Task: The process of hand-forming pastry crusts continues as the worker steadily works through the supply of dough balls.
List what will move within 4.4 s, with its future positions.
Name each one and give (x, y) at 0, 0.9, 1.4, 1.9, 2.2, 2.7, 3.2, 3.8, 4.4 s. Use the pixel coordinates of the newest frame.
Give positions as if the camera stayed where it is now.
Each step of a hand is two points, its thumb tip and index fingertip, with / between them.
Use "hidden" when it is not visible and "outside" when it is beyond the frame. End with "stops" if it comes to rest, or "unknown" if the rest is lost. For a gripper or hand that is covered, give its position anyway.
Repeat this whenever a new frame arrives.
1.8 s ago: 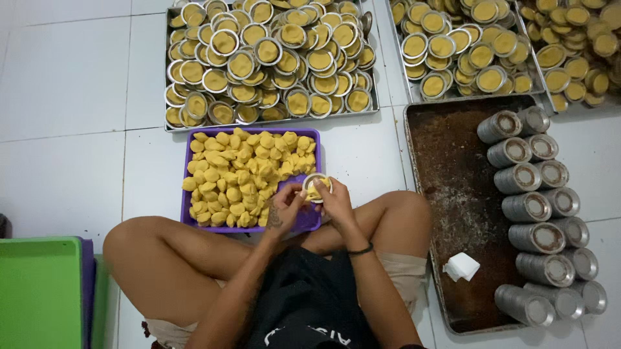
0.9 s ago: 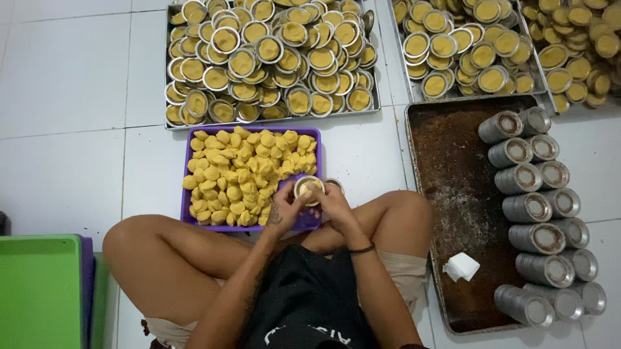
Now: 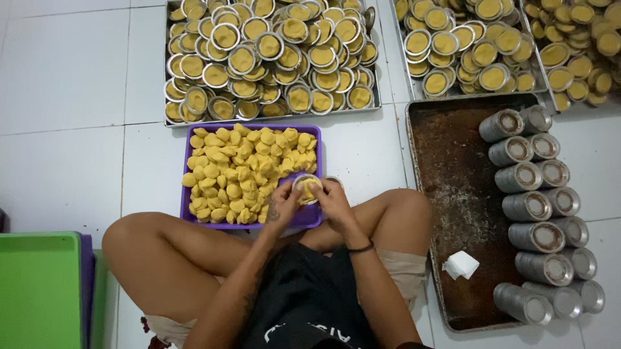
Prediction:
round metal tart tin lined with dough: (308, 188) (295, 140) (273, 35) stops
round metal tart tin: hidden hidden hidden (334, 186) (335, 181) (323, 186) (312, 188) (302, 188) (310, 190)
left hand: (304, 181)/(299, 184) (288, 141)/(289, 148) (301, 190)/(302, 191) (303, 188)/(305, 187) (297, 192)/(298, 178) (304, 191)/(300, 178) (307, 188)/(304, 184) (301, 181)/(296, 182) (313, 183)/(310, 186)
right hand: (310, 181)/(311, 190) (316, 200)/(322, 181) (324, 199)/(331, 183) (325, 195)/(343, 178) (318, 183)/(341, 173) (323, 179)/(323, 183) (313, 175)/(310, 189) (298, 194)/(302, 192) (314, 184)/(311, 186)

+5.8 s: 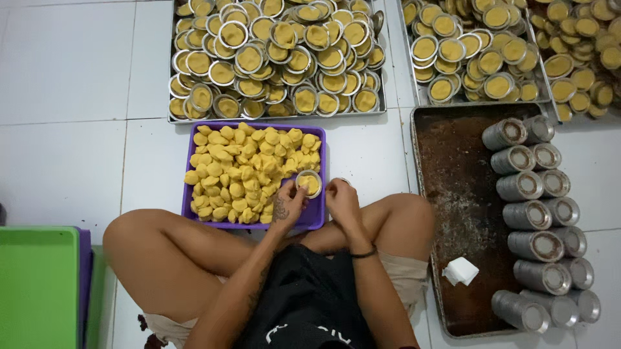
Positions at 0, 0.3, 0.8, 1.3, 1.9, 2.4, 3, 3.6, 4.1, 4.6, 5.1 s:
yellow dough ball: (309, 184) (312, 187) (314, 192) (316, 194) (314, 197) (313, 197) (314, 198) (315, 198) (315, 196) (309, 189) (305, 183)
right hand: (328, 191)/(327, 190) (315, 186)/(319, 182) (314, 182)/(321, 192) (315, 180)/(321, 196) (313, 185)/(319, 196) (316, 188)/(318, 196) (315, 186)/(319, 195) (316, 186)/(320, 194) (315, 181)/(320, 193) (323, 178)/(319, 191) (327, 175)/(320, 185)

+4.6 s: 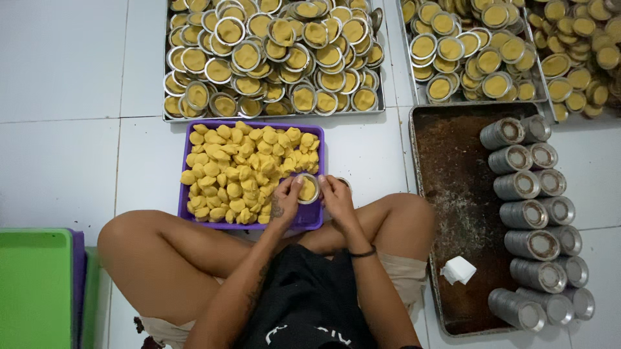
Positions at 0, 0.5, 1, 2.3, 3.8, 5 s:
round metal tart tin: (307, 188) (303, 183) (296, 96) hidden hidden hidden
yellow dough ball: (307, 189) (303, 183) (296, 96) hidden hidden hidden
left hand: (300, 180)/(303, 188) (299, 182)/(300, 185) (303, 122)/(293, 104) (284, 179)/(277, 157) (299, 188)/(298, 184) (300, 190)/(298, 186)

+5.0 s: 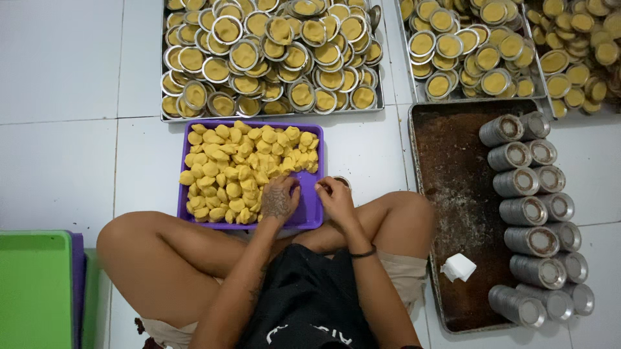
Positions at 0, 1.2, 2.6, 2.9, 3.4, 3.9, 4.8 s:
left hand: (299, 189)/(297, 185) (300, 188)/(298, 184) (299, 189)/(298, 184) (300, 189)/(298, 185) (299, 189)/(298, 185) (299, 189)/(298, 186) (274, 177)/(267, 164)
right hand: (316, 185)/(316, 185) (316, 185)/(315, 185) (318, 184)/(323, 171) (318, 185)/(322, 172) (318, 184)/(321, 172) (317, 185)/(320, 173) (314, 175)/(335, 159)

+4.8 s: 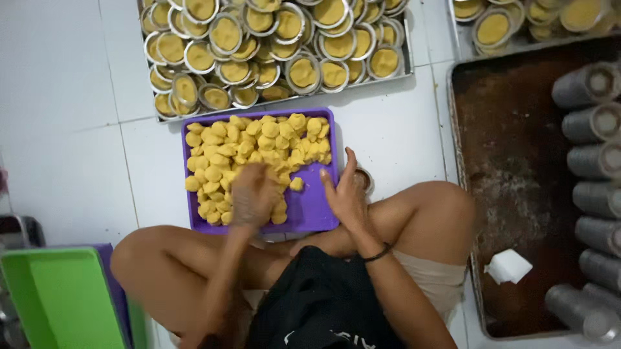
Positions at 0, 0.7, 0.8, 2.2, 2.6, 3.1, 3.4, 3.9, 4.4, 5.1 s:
left hand: (276, 178)/(267, 163) (107, 208)/(87, 200) (128, 202)/(122, 193) (177, 187)/(167, 175) (177, 174)/(168, 151) (294, 197)/(298, 178) (299, 192)/(306, 184) (330, 207)/(342, 183) (325, 205)/(327, 196) (323, 204)/(323, 200)
right hand: (323, 171)/(349, 148) (315, 174)/(340, 154) (311, 173)/(336, 154) (308, 170)/(322, 157) (339, 172)/(334, 164) (346, 187)/(349, 159) (351, 184)/(354, 165) (570, 254)/(576, 247) outside (589, 309)/(594, 311)

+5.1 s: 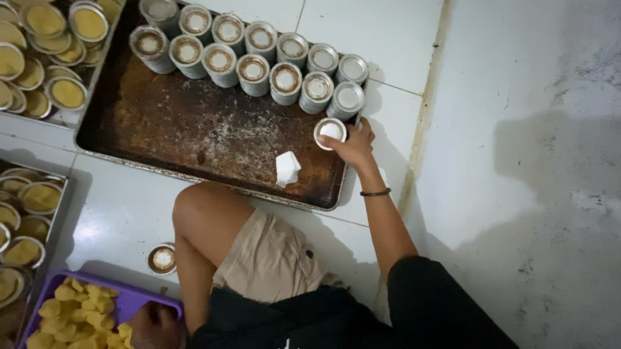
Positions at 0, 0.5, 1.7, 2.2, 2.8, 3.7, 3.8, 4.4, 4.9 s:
rust-stained metal tart tin: (163, 259) (163, 259) (163, 259) (163, 259) (166, 274) (116, 284) (116, 287) (106, 319) (103, 328)
stack of metal tart tins: (331, 134) (310, 141) (93, 260) (107, 269) stops
yellow dough ball: hidden hidden outside outside outside (84, 324) (83, 319) outside outside
left hand: (161, 307)/(161, 301) (163, 305)/(160, 299) (143, 335)/(127, 337) (161, 320)/(140, 324) (115, 338)/(106, 337) (109, 296)/(93, 292) (113, 299)/(70, 307) (92, 321)/(105, 313) (85, 331)/(103, 323)
right hand: (320, 138)/(339, 126) (302, 159)/(324, 128) (73, 261)/(86, 238) (94, 260)/(108, 246) (147, 269)/(142, 255) (105, 280)/(128, 279) (109, 284)/(129, 282) (85, 342)/(86, 338) outside

